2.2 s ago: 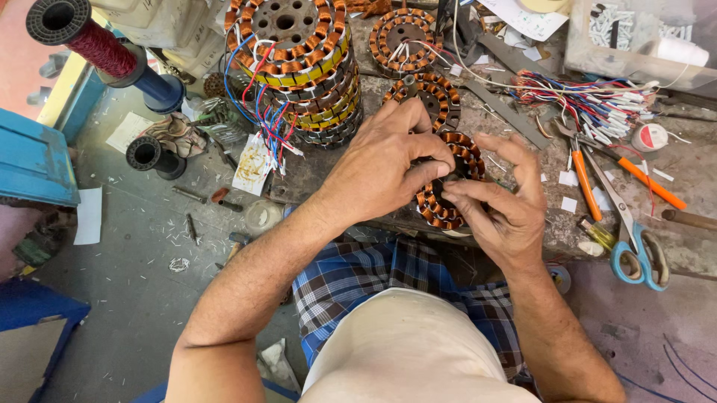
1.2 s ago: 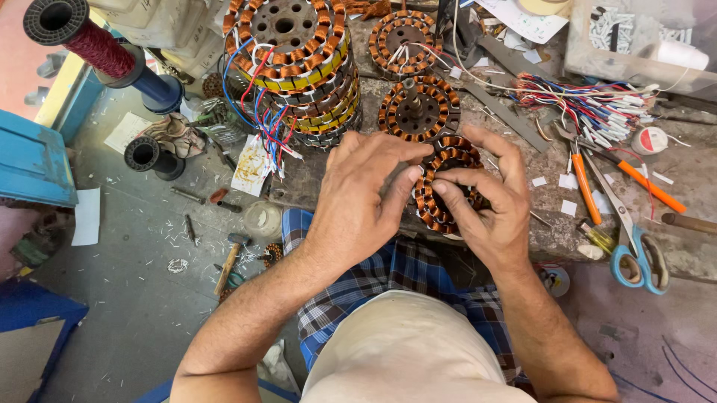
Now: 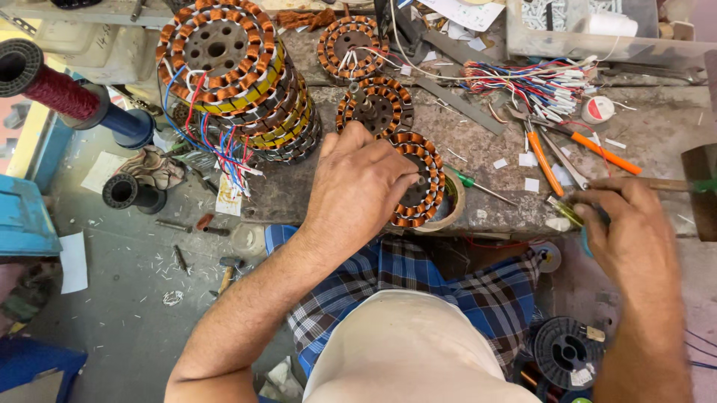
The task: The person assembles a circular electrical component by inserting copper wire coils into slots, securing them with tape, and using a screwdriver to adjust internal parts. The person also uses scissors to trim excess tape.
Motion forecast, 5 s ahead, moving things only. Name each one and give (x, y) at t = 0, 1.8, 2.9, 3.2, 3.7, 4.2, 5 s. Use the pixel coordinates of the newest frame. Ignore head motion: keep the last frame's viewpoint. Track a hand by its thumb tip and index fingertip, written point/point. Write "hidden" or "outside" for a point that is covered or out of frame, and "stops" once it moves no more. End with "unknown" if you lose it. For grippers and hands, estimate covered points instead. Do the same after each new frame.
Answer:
blue-handled scissors: (592, 199) hidden (478, 254) (478, 254) (477, 254) (477, 255) (491, 167)
left hand: (414, 182)/(411, 173) (423, 182)/(419, 172) (422, 186)/(419, 166) (421, 186)/(421, 150) (420, 183)/(421, 137) (421, 180)/(430, 112) (365, 227)/(356, 193)

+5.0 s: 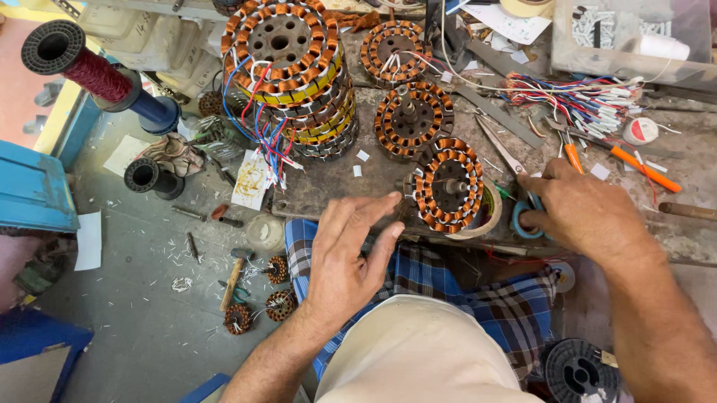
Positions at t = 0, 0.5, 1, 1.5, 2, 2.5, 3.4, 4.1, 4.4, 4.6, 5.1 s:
copper-wound stator with shaft: (448, 186) (445, 185) (445, 186) (459, 184) (428, 196) (435, 195) (452, 188) (457, 190) (456, 186) (456, 185) (463, 186)
blue-handled scissors: (522, 179) (538, 184) stops
roll of masking tape: (476, 209) (476, 209) (476, 209) (476, 209) (476, 209) (491, 194) (531, 129) stops
green-handled screwdriver: (506, 195) (506, 195) (506, 195) (506, 195) (506, 195) (506, 195) (506, 195) (506, 195) (506, 195) (506, 195) (501, 160)
left hand: (400, 229)/(395, 194) (411, 228)/(403, 192) (386, 178)/(400, 151) (423, 234)/(427, 166) (433, 252)/(395, 132) (430, 252)/(428, 155) (430, 218)/(449, 153) (437, 214)/(458, 159) (439, 211)/(456, 153) stops
right hand: (525, 221)/(523, 185) (445, 197)/(441, 175) (460, 203)/(465, 175) (471, 196)/(473, 180) (448, 202)/(448, 180) (486, 228)/(490, 203) (462, 212)/(461, 198) (464, 206)/(463, 200) (461, 209)/(461, 201) (462, 207)/(461, 200) (500, 186)/(501, 165)

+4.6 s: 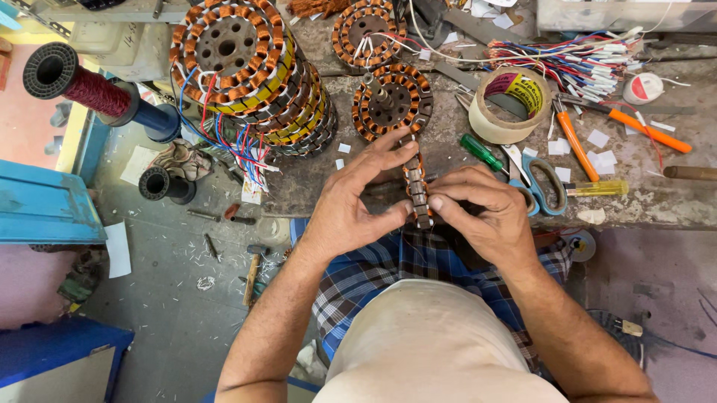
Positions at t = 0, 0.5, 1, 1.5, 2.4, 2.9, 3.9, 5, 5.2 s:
green-handled screwdriver: (488, 158) (475, 144) (516, 151) (505, 204) (499, 216) (496, 217) (531, 195) hidden hidden
left hand: (407, 211)/(412, 149) (407, 211)/(416, 148) (398, 200)/(412, 140) (399, 202)/(412, 141) (398, 202)/(412, 144) (398, 205)/(416, 147) (395, 206)/(414, 145) (394, 205)/(400, 147) (388, 203)/(394, 142)
right hand: (435, 202)/(433, 195) (484, 171)/(483, 148) (509, 156)/(518, 141) (468, 202)/(498, 192) (453, 205)/(492, 203) (450, 206)/(485, 201) (483, 193)/(518, 174) (541, 165)/(536, 152) (554, 168)/(559, 157)

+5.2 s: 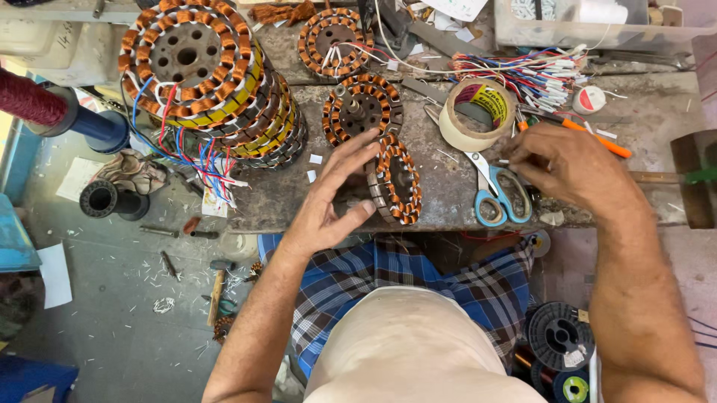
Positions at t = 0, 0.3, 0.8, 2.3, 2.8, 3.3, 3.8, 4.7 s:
copper-wound stator with shaft: (394, 180) (392, 185) (392, 185) (399, 183) (407, 184) stops
small white insulation paper piece: (503, 161) (512, 222) (425, 293) (409, 205) (420, 195) stops
left hand: (370, 208)/(375, 149) (372, 246)/(357, 191) (417, 307)/(411, 294) (384, 212)/(380, 149) (398, 209)/(392, 146) (402, 210)/(394, 146) (402, 211)/(400, 147) (406, 212)/(406, 148)
right hand: (518, 171)/(521, 162) (514, 227)/(523, 219) (438, 296)/(431, 276) (419, 215)/(417, 199) (430, 207)/(432, 193) (431, 207)/(431, 198) (428, 210)/(424, 203) (427, 212)/(427, 201)

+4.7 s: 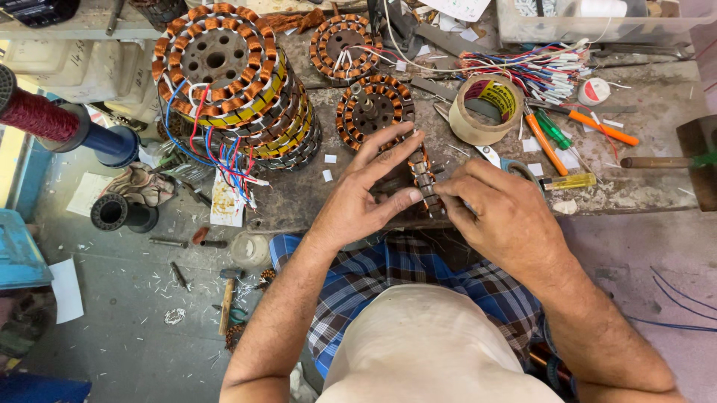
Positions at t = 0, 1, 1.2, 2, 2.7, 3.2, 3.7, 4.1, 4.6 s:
copper-wound stator with shaft: (423, 175) (424, 177) (426, 178) (431, 176) (433, 182) (437, 179) (439, 179) (436, 180) (430, 185)
left hand: (422, 202)/(422, 138) (417, 200)/(424, 137) (416, 201)/(429, 137) (421, 204)/(439, 138) (420, 210)/(444, 150) (409, 199)/(449, 137) (423, 204)/(448, 136) (417, 206)/(449, 146) (419, 205)/(445, 139)
right hand: (443, 201)/(443, 190) (447, 198)/(445, 181) (447, 198)/(447, 187) (451, 199)/(450, 186) (449, 200)/(457, 180) (460, 192)/(460, 173) (461, 192)/(461, 174) (453, 197)/(456, 180) (455, 205)/(452, 192)

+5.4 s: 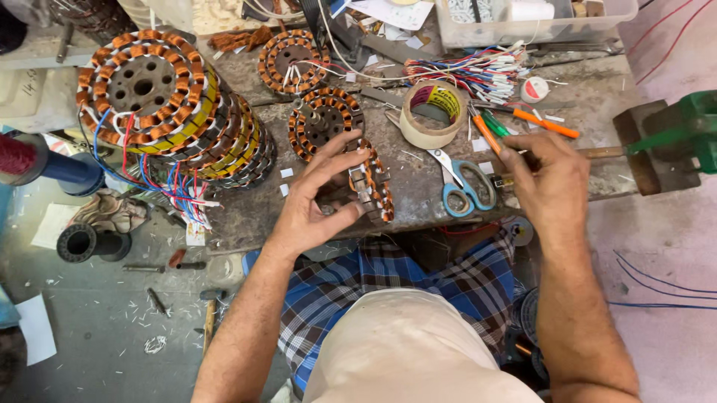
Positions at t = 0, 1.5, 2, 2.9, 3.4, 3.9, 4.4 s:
copper-wound stator with shaft: (370, 182) (358, 187) stops
green-handled screwdriver: (502, 133) (439, 211) (442, 199) (431, 228) (437, 191) (419, 192) (432, 172)
left hand: (355, 211)/(365, 156) (353, 215)/(350, 158) stops
right hand: (500, 153)/(508, 139) (396, 211)/(414, 197) (392, 204)/(413, 189) (385, 211)/(402, 210) (384, 193)/(402, 173) (374, 195)/(386, 175) (380, 189)/(395, 164)

